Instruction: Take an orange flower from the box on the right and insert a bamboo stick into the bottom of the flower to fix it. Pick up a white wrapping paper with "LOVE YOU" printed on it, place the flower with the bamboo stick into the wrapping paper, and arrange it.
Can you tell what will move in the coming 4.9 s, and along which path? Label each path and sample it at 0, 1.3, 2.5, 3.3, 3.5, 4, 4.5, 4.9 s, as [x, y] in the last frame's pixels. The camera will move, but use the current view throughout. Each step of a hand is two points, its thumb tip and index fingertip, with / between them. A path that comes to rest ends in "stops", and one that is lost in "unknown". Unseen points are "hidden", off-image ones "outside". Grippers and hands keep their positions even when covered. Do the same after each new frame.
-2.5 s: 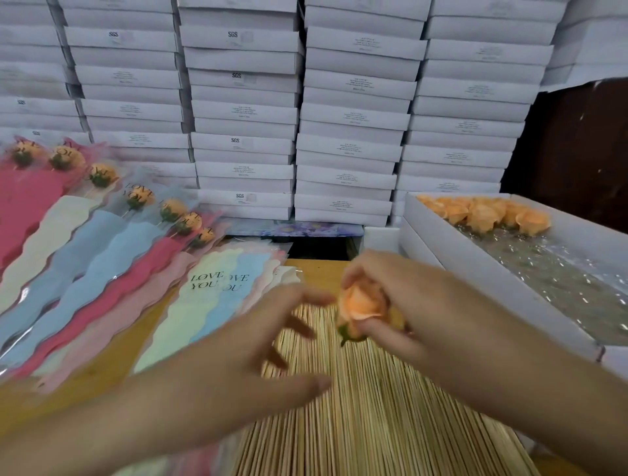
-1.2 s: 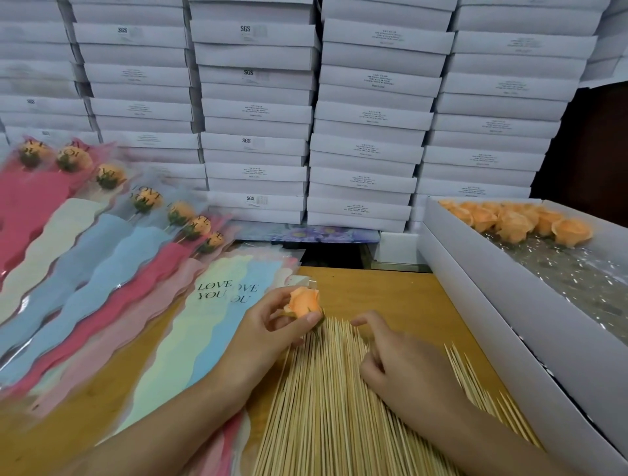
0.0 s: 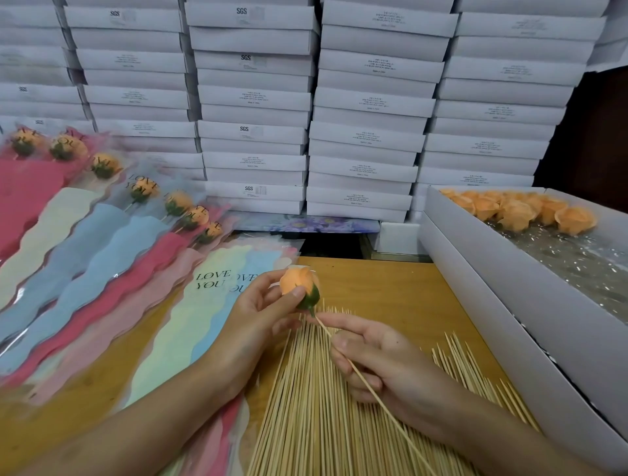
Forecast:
orange rose head: [299, 286] [300, 280] [316, 212] [319, 213] [321, 214] [371, 207] [407, 208] [395, 204]
bamboo stick: [375, 395] [377, 389] [362, 334] [363, 337] [364, 337] [391, 333] [401, 332] [394, 327]
white LOVE YOU wrapper: [175, 342] [175, 342] [163, 362] [148, 358] [154, 347] [227, 354] [282, 415] [281, 439]
left hand: [303, 293]/[303, 277] [305, 280]/[300, 265] [212, 299]/[207, 264] [190, 268]/[196, 269] [187, 269]/[202, 265] [247, 276]/[267, 248] [304, 316]/[294, 316] [299, 355]/[324, 290]
right hand: [329, 341]/[309, 313] [332, 325]/[301, 326] [352, 315]/[333, 321] [355, 316]/[332, 321] [353, 315]/[331, 320] [379, 293]/[357, 294] [396, 295]/[377, 282] [387, 295]/[366, 286]

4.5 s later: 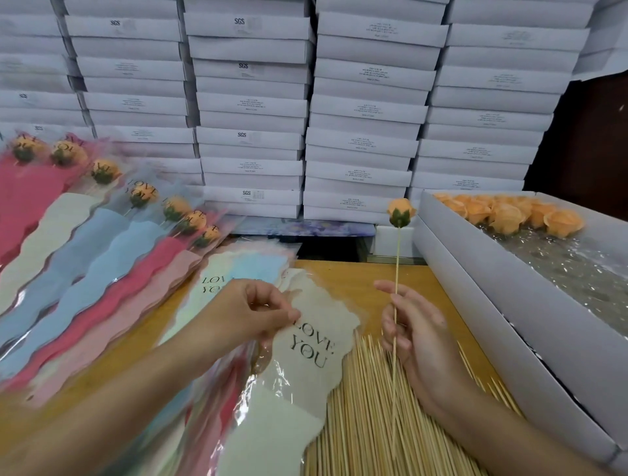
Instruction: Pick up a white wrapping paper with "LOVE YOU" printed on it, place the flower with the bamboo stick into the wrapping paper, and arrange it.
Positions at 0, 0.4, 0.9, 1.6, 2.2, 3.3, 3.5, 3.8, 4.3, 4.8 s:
orange rose head: [400, 212] [388, 208] [412, 150] [514, 108] [403, 175] [373, 196] [379, 206] [392, 210] [364, 227] [355, 237]
bamboo stick: [395, 332] [388, 327] [384, 284] [412, 216] [352, 278] [319, 306] [321, 311] [323, 313] [309, 329] [301, 337]
white LOVE YOU wrapper: [280, 412] [279, 436] [272, 442] [276, 435] [275, 431] [275, 408] [277, 409] [278, 409] [274, 408] [272, 406]
left hand: [301, 317]/[291, 318] [296, 355]/[320, 292] [303, 310]/[298, 309] [303, 312]/[303, 312] [304, 308]/[299, 309] [314, 341]/[323, 322] [315, 341]/[325, 319] [317, 334]/[300, 301] [313, 333]/[296, 305] [310, 337]/[311, 309]
right hand: [390, 296]/[371, 284] [382, 297]/[361, 288] [382, 262]/[369, 235] [410, 219]/[404, 196] [362, 249]/[349, 247] [330, 266]/[323, 271] [355, 243]/[349, 239] [371, 237]/[370, 219] [363, 255]/[339, 253] [377, 254]/[373, 258]

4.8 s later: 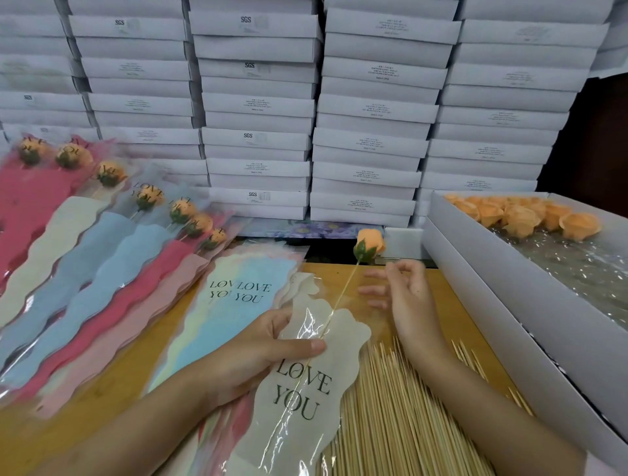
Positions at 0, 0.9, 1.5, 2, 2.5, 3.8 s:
orange rose head: [369, 245] [376, 271] [347, 288] [334, 300] [327, 307] [309, 344]
bamboo stick: [314, 348] [311, 375] [298, 382] [289, 388] [287, 391] [269, 425]
left hand: [323, 348]/[324, 320] [332, 357]/[335, 354] [327, 345]/[334, 333] [330, 345]/[331, 317] [298, 297]/[326, 306] [296, 303]/[317, 318]
right hand: [388, 260]/[385, 264] [376, 263]/[376, 255] [352, 278]/[351, 275] [342, 286]/[340, 287] [330, 293]/[338, 289] [312, 325]/[341, 322]

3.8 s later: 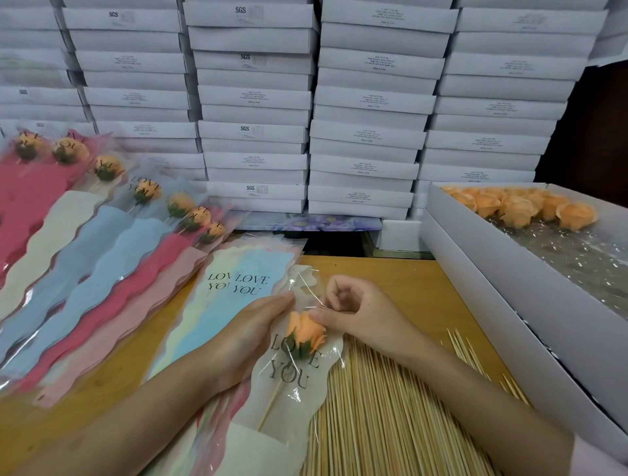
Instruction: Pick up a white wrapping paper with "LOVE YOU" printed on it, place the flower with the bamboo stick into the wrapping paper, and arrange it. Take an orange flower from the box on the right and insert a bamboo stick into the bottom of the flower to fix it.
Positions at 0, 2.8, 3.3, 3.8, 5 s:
orange rose head: [305, 333] hidden hidden [34, 146] [34, 146]
white LOVE YOU wrapper: [275, 412] hidden hidden [8, 187] [8, 187]

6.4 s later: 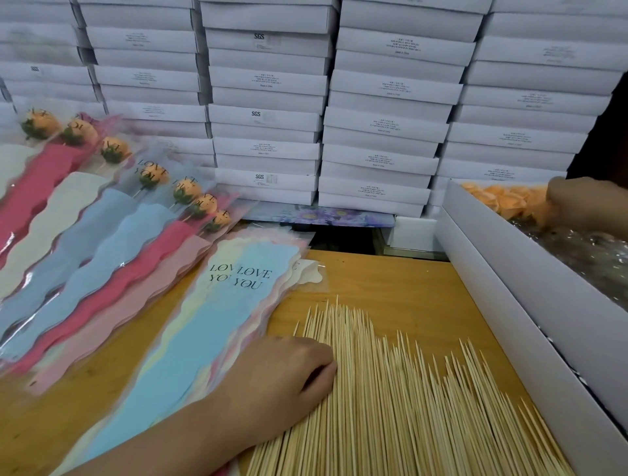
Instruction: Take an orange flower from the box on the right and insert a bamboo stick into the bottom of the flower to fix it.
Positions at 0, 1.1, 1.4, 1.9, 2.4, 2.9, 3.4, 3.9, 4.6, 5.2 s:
orange rose head: [542, 207] [373, 299] [344, 303] [327, 315] [302, 293] [304, 294] [305, 295] [302, 293] [299, 285] [298, 284]
left hand: [340, 356]/[314, 375] [323, 326]/[296, 358] [331, 333]/[330, 277] [334, 339]/[330, 300] [304, 302]/[301, 283] [306, 301]/[304, 286] [308, 303]/[304, 286] [304, 298]/[305, 283] [301, 298]/[299, 276] [297, 296]/[300, 275]
right hand: [539, 218]/[563, 203] [376, 287]/[365, 275] [348, 300]/[339, 284] [344, 315]/[337, 289] [345, 334]/[344, 309] [353, 335]/[339, 305] [353, 336]/[340, 307] [358, 320]/[357, 283] [332, 334]/[310, 314] [328, 337]/[306, 316]

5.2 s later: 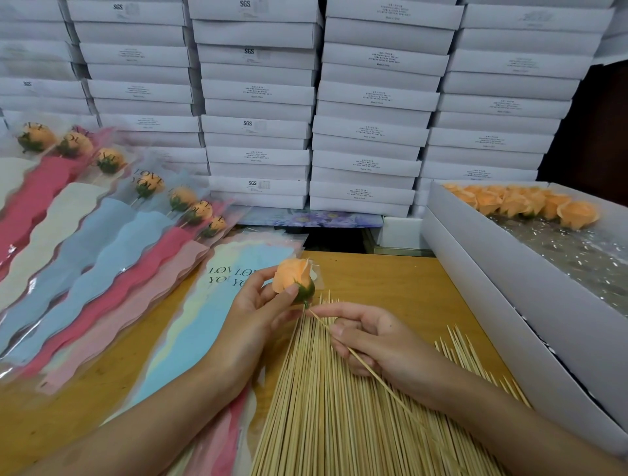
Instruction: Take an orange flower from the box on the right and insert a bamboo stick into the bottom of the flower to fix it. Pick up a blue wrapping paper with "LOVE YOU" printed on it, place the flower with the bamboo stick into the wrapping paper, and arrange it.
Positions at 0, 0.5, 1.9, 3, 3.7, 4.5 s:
orange rose head: [295, 280] [298, 282] [250, 199] [302, 184] [384, 165] [374, 177]
bamboo stick: [379, 380] [379, 381] [344, 329] [355, 315] [385, 293] [382, 298]
blue LOVE YOU wrapper: [192, 348] [192, 348] [192, 348] [181, 360] [257, 366] [274, 423]
left hand: [296, 290]/[296, 272] [297, 290]/[298, 272] [222, 259]/[221, 233] [248, 301]/[244, 264] [291, 290]/[298, 259] [305, 335]/[321, 280]
right hand: [326, 325]/[305, 308] [327, 326]/[307, 310] [332, 319]/[313, 319] [345, 303]/[328, 300] [379, 278]/[367, 271] [375, 281]/[364, 276]

